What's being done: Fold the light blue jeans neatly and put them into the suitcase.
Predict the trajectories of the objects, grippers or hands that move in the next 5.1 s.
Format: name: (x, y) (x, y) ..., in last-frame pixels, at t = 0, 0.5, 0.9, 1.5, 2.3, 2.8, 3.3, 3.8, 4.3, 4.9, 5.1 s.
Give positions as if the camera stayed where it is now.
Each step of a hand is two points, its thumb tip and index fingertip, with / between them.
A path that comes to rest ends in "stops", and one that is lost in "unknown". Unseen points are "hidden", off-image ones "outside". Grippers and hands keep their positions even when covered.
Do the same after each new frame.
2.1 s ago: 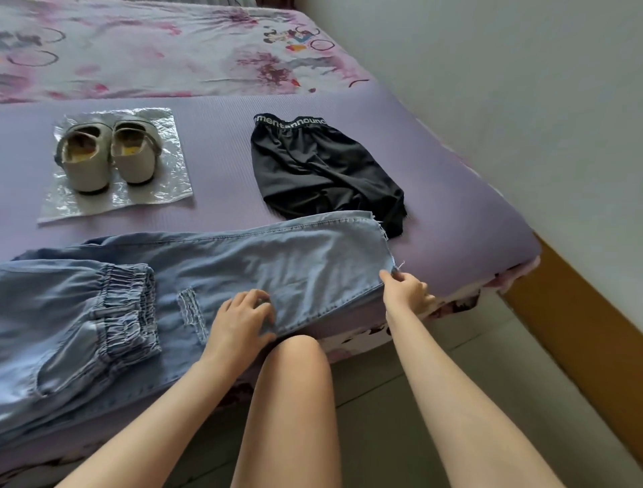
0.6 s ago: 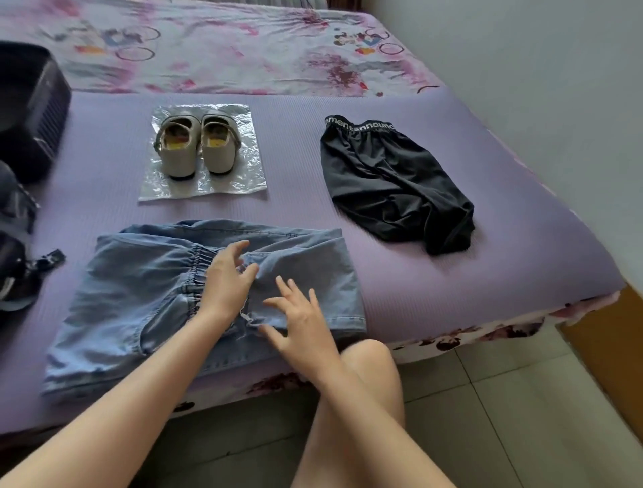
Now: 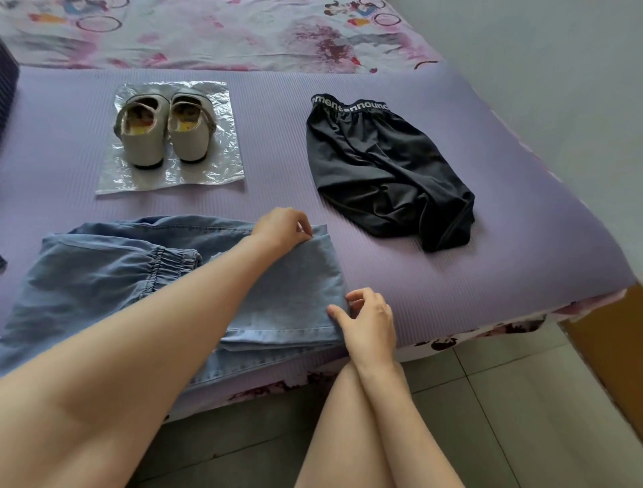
light blue jeans: (186, 287) (201, 297) (209, 297) (216, 298) (212, 297) (215, 297) (213, 297) (214, 295) (191, 295) (180, 297) (181, 298)
left hand: (307, 235)/(309, 233) (314, 242)/(312, 247) (315, 215)/(308, 223) (324, 217)/(324, 205) (326, 217)/(303, 216) (322, 209)/(313, 198) (324, 215)/(315, 206) (313, 216)/(313, 190) (293, 283)/(292, 243) (234, 308)/(212, 262) (234, 309)/(217, 260)
right hand: (331, 302)/(348, 298) (334, 308)/(350, 309) (336, 310)/(350, 310) (335, 307)/(348, 305) (328, 306)/(340, 306) (330, 306)/(344, 303) (332, 300)/(348, 296) (333, 300)/(348, 297) (332, 309)/(345, 302) (331, 302)/(336, 300) (328, 297)/(335, 296)

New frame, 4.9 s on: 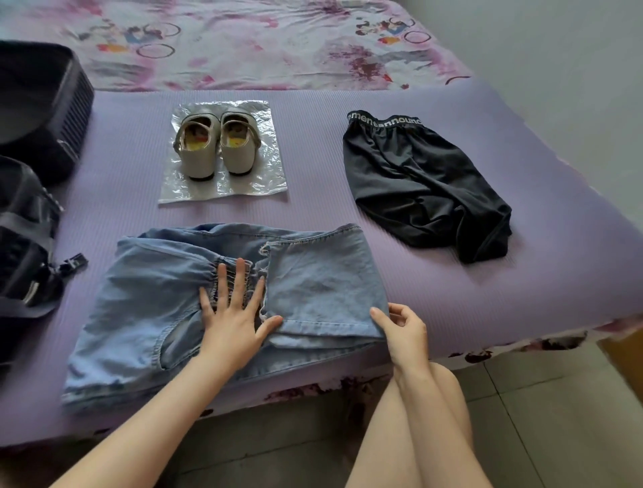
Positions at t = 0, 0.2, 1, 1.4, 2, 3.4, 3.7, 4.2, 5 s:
light blue jeans: (236, 297) (236, 298) (96, 311) (124, 310) (138, 313) (166, 288) (162, 291) (167, 286) (173, 288)
left hand: (284, 310)/(262, 267) (283, 310)/(267, 265) (43, 352)/(49, 326) (12, 354)/(50, 334) (82, 362)/(66, 329) (61, 250)/(76, 251) (97, 235)/(103, 235) (105, 244)/(98, 221) (185, 245)/(176, 209)
right hand: (372, 308)/(377, 306) (371, 302)/(377, 301) (68, 319)/(70, 317) (30, 378)/(50, 354) (211, 340)/(226, 342) (182, 365)/(185, 374) (171, 361)/(177, 376) (159, 364)/(187, 361) (186, 300)/(252, 264)

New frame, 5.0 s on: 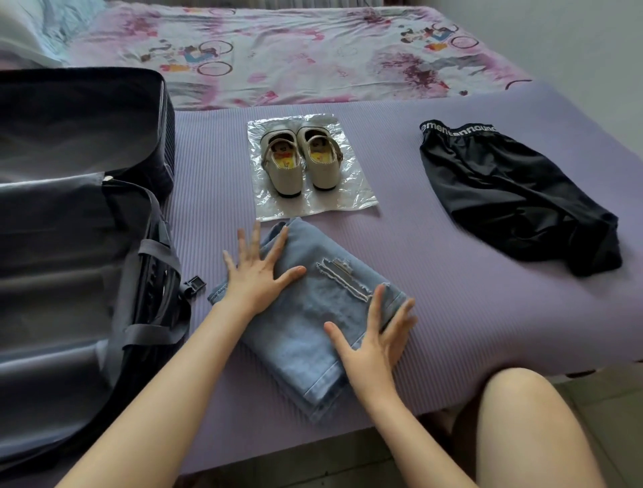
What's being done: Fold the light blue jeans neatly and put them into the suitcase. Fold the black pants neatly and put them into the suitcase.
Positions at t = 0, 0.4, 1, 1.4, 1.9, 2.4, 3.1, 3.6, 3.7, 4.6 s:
light blue jeans: (309, 312) (308, 320) (227, 273) (5, 276) (54, 280) (69, 280) (53, 283) (59, 279) stops
left hand: (306, 266)/(287, 229) (279, 278)/(265, 240) (147, 233)/(130, 180) outside outside outside (5, 270)/outside (37, 265)/(18, 233) (71, 252)/(60, 223) (356, 277)/(340, 245)
right hand: (323, 324)/(383, 285) (333, 345)/(389, 319) (266, 295)/(309, 234) (40, 260)/(64, 205) (97, 290)/(99, 224) (92, 295)/(98, 226) (76, 313)/(72, 230) (66, 280)/(91, 215) (99, 265)/(120, 212) (452, 206)/(466, 185)

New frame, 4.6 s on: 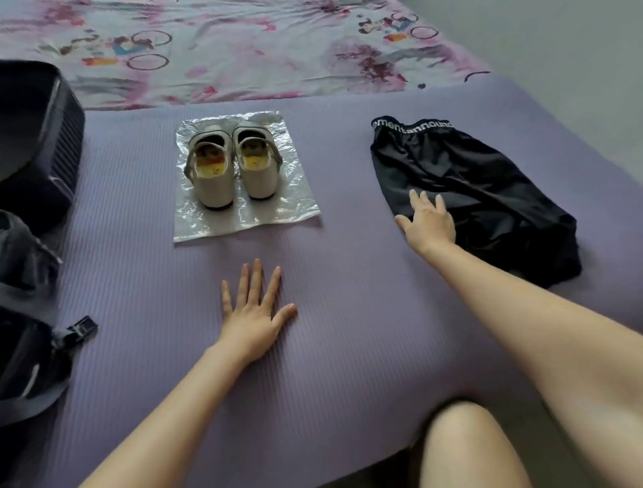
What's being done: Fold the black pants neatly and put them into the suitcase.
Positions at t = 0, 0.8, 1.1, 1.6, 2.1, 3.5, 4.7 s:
black pants with lettered waistband: (474, 199) (444, 270) (438, 269) (390, 310) (372, 320) (286, 300) (289, 306)
left hand: (292, 302)/(275, 265) (341, 254)/(301, 228) (315, 272)/(297, 267) (217, 355)/(196, 355) (212, 413)/(195, 370) (110, 404)/(102, 404) (357, 304)/(347, 267)
right hand: (401, 213)/(417, 189) (476, 364)/(475, 380) (360, 308)/(367, 270) (319, 326)/(308, 313) (274, 263)/(284, 244) (340, 333)/(344, 328) (452, 282)/(449, 260)

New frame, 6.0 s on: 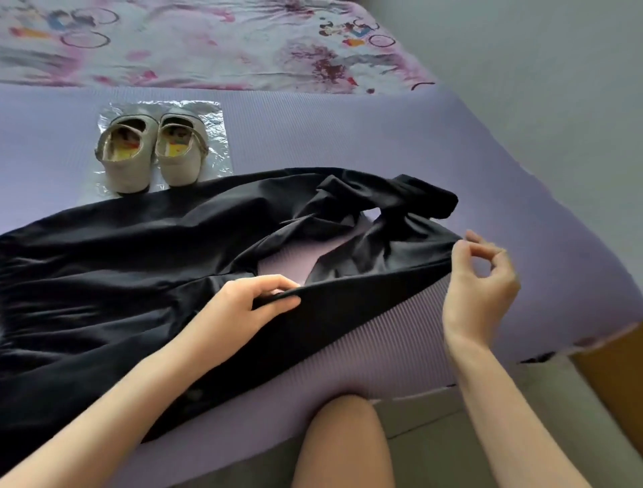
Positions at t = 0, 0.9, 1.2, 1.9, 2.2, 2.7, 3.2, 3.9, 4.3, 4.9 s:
black pants with lettered waistband: (201, 282) (241, 283) (240, 282) (249, 281) (267, 278) (225, 279) (221, 286) (216, 292) (204, 311) (224, 294)
left hand: (299, 302)/(306, 301) (324, 313)/(334, 299) (342, 340)/(331, 302) (328, 331)/(331, 304) (324, 299)/(326, 287) (287, 338)/(277, 308) (203, 389)/(200, 390) (130, 433)/(118, 435) (92, 458)/(103, 455) (227, 386)/(217, 337)
right hand: (459, 242)/(452, 247) (560, 243)/(550, 254) (548, 298)/(547, 301) (496, 300)/(499, 296) (611, 235)/(623, 246) (489, 265)/(495, 251) (387, 295)/(385, 285) (311, 364)/(300, 331) (299, 401)/(307, 400) (325, 252)/(330, 251)

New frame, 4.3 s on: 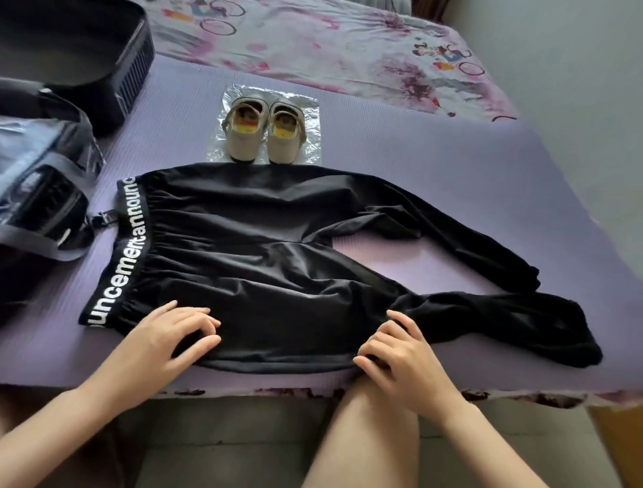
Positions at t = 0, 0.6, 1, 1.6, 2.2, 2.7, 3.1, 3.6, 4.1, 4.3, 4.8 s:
black pants with lettered waistband: (301, 262) (305, 257) (316, 253) (323, 249) (358, 259) (358, 260) (350, 255) (324, 244) (308, 248) (305, 247) (318, 250)
left hand: (217, 339)/(214, 344) (297, 328)/(292, 290) (328, 315)/(325, 271) (427, 299)/(434, 282) (443, 311)/(439, 277) (422, 244)/(417, 240) (411, 266)/(412, 237) (382, 243)/(384, 213) (357, 231)/(356, 221) (366, 236)/(364, 233) (401, 232)/(400, 221)
right hand: (358, 352)/(361, 356) (393, 245)/(397, 246) (418, 243)/(420, 230) (579, 337)/(591, 345) (600, 316)/(606, 334) (613, 296)/(616, 300) (508, 265)/(521, 257) (531, 200)/(555, 184) (453, 219)/(452, 215) (473, 195)/(469, 198) (516, 240)/(526, 250)

